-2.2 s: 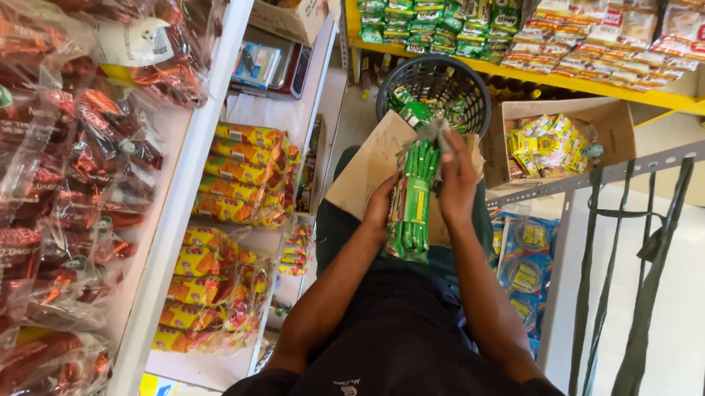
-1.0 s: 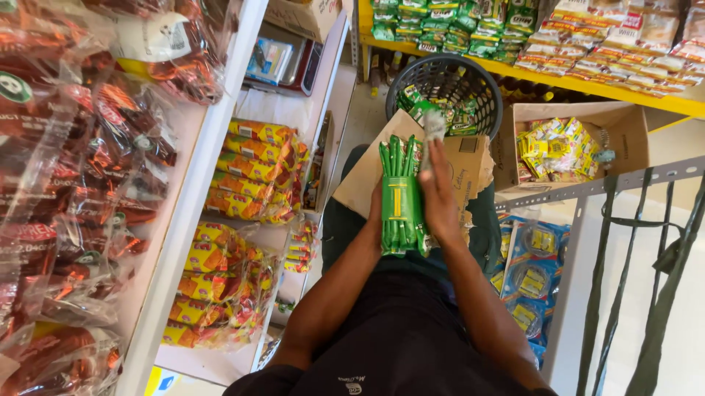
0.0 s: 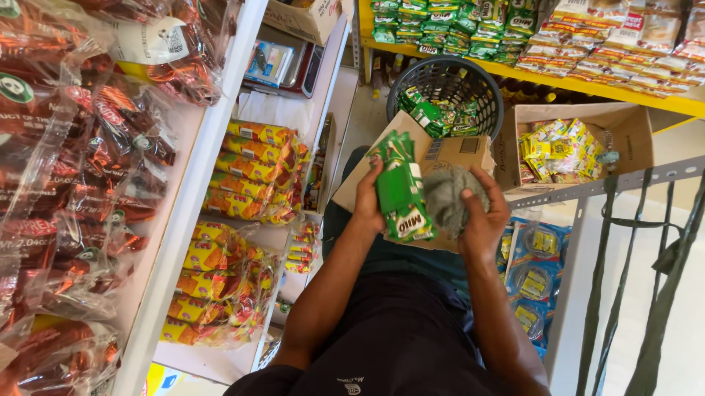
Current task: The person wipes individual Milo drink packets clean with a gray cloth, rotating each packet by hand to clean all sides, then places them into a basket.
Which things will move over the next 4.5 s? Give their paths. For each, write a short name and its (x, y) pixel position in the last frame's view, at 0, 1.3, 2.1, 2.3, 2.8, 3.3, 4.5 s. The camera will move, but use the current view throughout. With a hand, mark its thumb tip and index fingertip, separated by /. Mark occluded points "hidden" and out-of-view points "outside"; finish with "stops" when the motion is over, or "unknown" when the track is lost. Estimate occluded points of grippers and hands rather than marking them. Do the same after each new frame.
bundle of green Milo packets: (400, 187) (409, 219) (400, 191) (386, 174) (415, 186) (426, 190) (411, 177)
gray cloth: (452, 198) (438, 160) (467, 197) (451, 217) (442, 203) (458, 207) hidden
left hand: (379, 160)/(406, 161) (402, 189)/(426, 204) (382, 163)/(416, 160) (368, 144)/(404, 129) (385, 164)/(420, 155) (429, 176)/(401, 130) (407, 158)/(387, 138)
right hand: (465, 191)/(473, 169) (447, 163)/(452, 139) (497, 204)/(501, 183) (486, 213)/(479, 197) (474, 191)/(433, 180) (480, 196)/(454, 190) (421, 211)/(444, 184)

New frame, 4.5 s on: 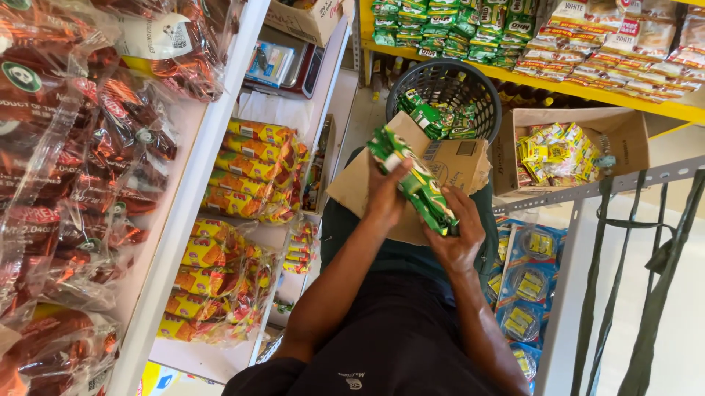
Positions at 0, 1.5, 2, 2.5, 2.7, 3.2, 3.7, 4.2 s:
bundle of green Milo packets: (413, 181) (392, 163) (401, 157) (404, 156) (404, 158) (404, 154) (401, 148) (403, 144)
gray cloth: hidden (427, 181) (443, 177) (451, 181) (457, 178) (438, 190) (440, 186) (436, 172)
left hand: (409, 162)/(390, 142) (408, 175)/(372, 143) (416, 179)/(366, 146) (418, 176)/(365, 145) (418, 176)/(367, 144) (420, 175)/(368, 143) (417, 171)/(366, 137) (420, 169)/(372, 133)
right hand: (423, 215)/(445, 189) (437, 204)/(432, 185) (435, 190)/(444, 182) (440, 192)/(447, 185) (441, 188)/(448, 180) (433, 202)/(439, 191) (427, 224)/(417, 202) (434, 211)/(424, 193)

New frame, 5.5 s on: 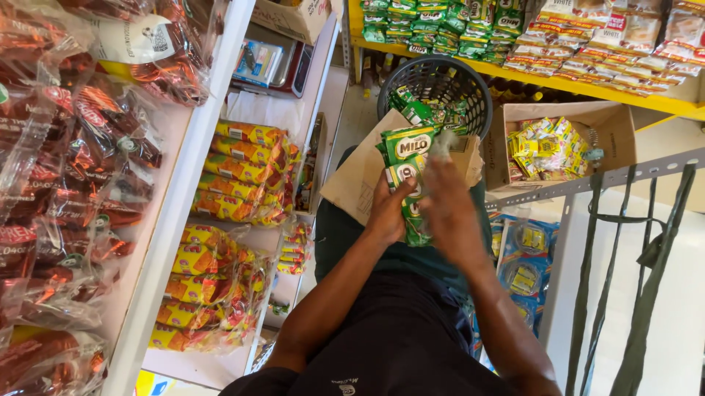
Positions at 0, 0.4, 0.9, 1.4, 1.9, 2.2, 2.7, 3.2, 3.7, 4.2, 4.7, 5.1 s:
bundle of green Milo packets: (409, 184) (414, 201) (424, 215) (405, 201) (402, 198) (399, 190) (418, 196) (430, 198) (424, 188) (399, 179) (404, 186) (408, 178)
gray cloth: (441, 148) (426, 165) (442, 159) (434, 162) (418, 154) (406, 152) (453, 147) (469, 139) (448, 177) (430, 174) (447, 154) (438, 168)
left hand: (412, 182)/(408, 162) (413, 195)/(417, 174) (422, 210)/(428, 188) (399, 185)/(403, 180) (392, 182)/(405, 175) (394, 177)/(405, 168) (418, 179)/(425, 171) (415, 178)/(433, 169) (410, 173)/(427, 172) (411, 172)/(423, 169) (412, 175)/(420, 167) (398, 165)/(405, 157)
right hand: (428, 197)/(431, 168) (411, 207)/(405, 176) (451, 160)/(447, 142) (426, 185)/(440, 158) (414, 191)/(411, 164) (416, 194)/(411, 166) (445, 183)/(449, 153) (480, 154)/(489, 128) (443, 199)/(458, 156) (425, 199)/(432, 163) (425, 199)/(423, 167) (439, 196)/(438, 161)

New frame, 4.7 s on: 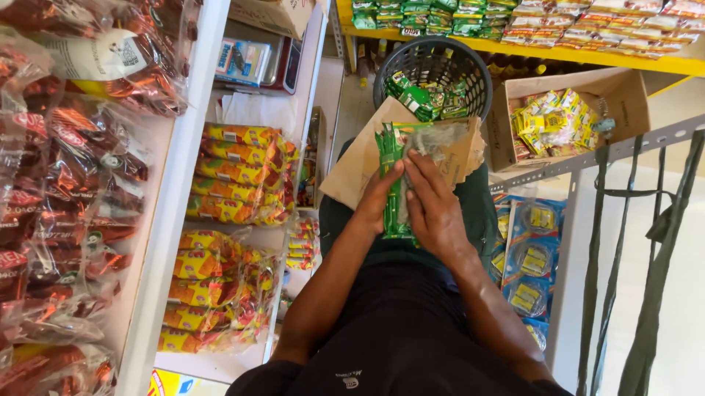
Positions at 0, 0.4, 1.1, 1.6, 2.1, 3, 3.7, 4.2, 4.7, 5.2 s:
bundle of green Milo packets: (394, 180) (398, 171) (399, 179) (402, 178) (403, 182) (385, 163) (378, 168) (394, 170) (381, 171) (388, 167)
gray cloth: (432, 145) (425, 160) (434, 173) (429, 166) (443, 184) (418, 229) (444, 217) (403, 198) (446, 222) (419, 239)
left hand: (401, 168)/(409, 159) (386, 159)/(394, 150) (385, 173)/(402, 162) (389, 162)/(409, 156) (381, 157)/(415, 162) (362, 152)/(395, 128) (357, 162)/(388, 136) (379, 170)/(403, 161) (352, 157)/(396, 138) (377, 162)/(402, 134)
right hand: (413, 192)/(408, 160) (428, 187)/(424, 153) (413, 203)/(427, 162) (422, 203)/(422, 162) (461, 178)/(460, 158) (435, 202)/(436, 181) (443, 199)/(450, 192) (390, 213)/(386, 182) (463, 187)/(453, 174) (411, 201)/(417, 185)

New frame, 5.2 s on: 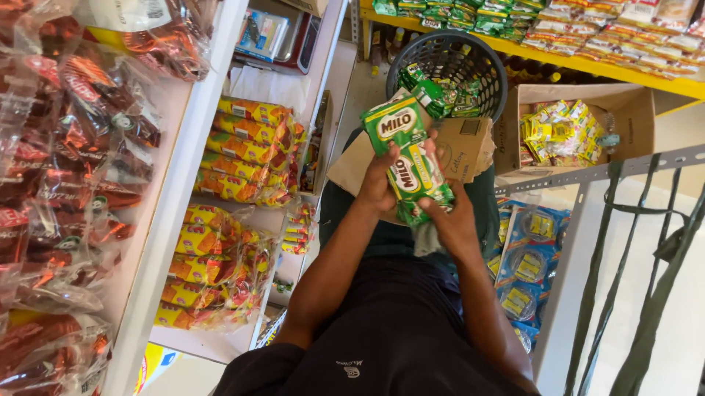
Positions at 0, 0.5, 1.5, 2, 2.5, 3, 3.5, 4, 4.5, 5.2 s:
bundle of green Milo packets: (408, 161) (423, 176) (421, 174) (421, 163) (417, 158) (418, 156) (416, 157) (412, 157) (420, 163) (428, 159)
gray cloth: (430, 236) (466, 238) (432, 170) (468, 149) (457, 166) (465, 166) (471, 151) (464, 156) (463, 161) (465, 174)
left hand: (399, 153)/(426, 128) (328, 127)/(403, 120) (419, 163)/(428, 158) (415, 156)/(427, 149) (419, 152)/(424, 135) (418, 152)/(421, 135) (413, 148)/(419, 133) (410, 147)/(416, 131) (408, 149)/(425, 141) (419, 149)/(426, 142)
right hand: (426, 197)/(433, 182) (453, 199)/(458, 181) (441, 180)/(442, 141) (470, 144)/(478, 129) (437, 180)/(448, 145) (435, 180)/(437, 148) (422, 180)/(427, 148) (419, 185)/(421, 151) (477, 155)/(480, 132) (461, 171)/(448, 160)

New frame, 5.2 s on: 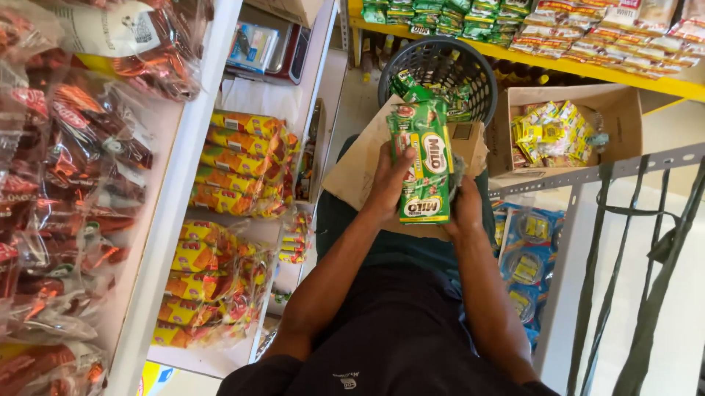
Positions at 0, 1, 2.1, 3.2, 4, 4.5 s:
bundle of green Milo packets: (421, 162) (420, 170) (425, 185) (416, 174) stops
gray cloth: (458, 176) (427, 184) (468, 163) (465, 168) (445, 145) (420, 175)
left hand: (411, 153)/(418, 145) (427, 167)/(415, 127) (434, 176)/(425, 140) (406, 156)/(425, 152) (397, 158)/(423, 156) (395, 154)/(425, 155)
right hand: (454, 173)/(441, 162) (433, 181)/(444, 147) (465, 174)/(457, 158) (502, 156)/(497, 134) (449, 174)/(432, 149) (429, 206)/(398, 190)

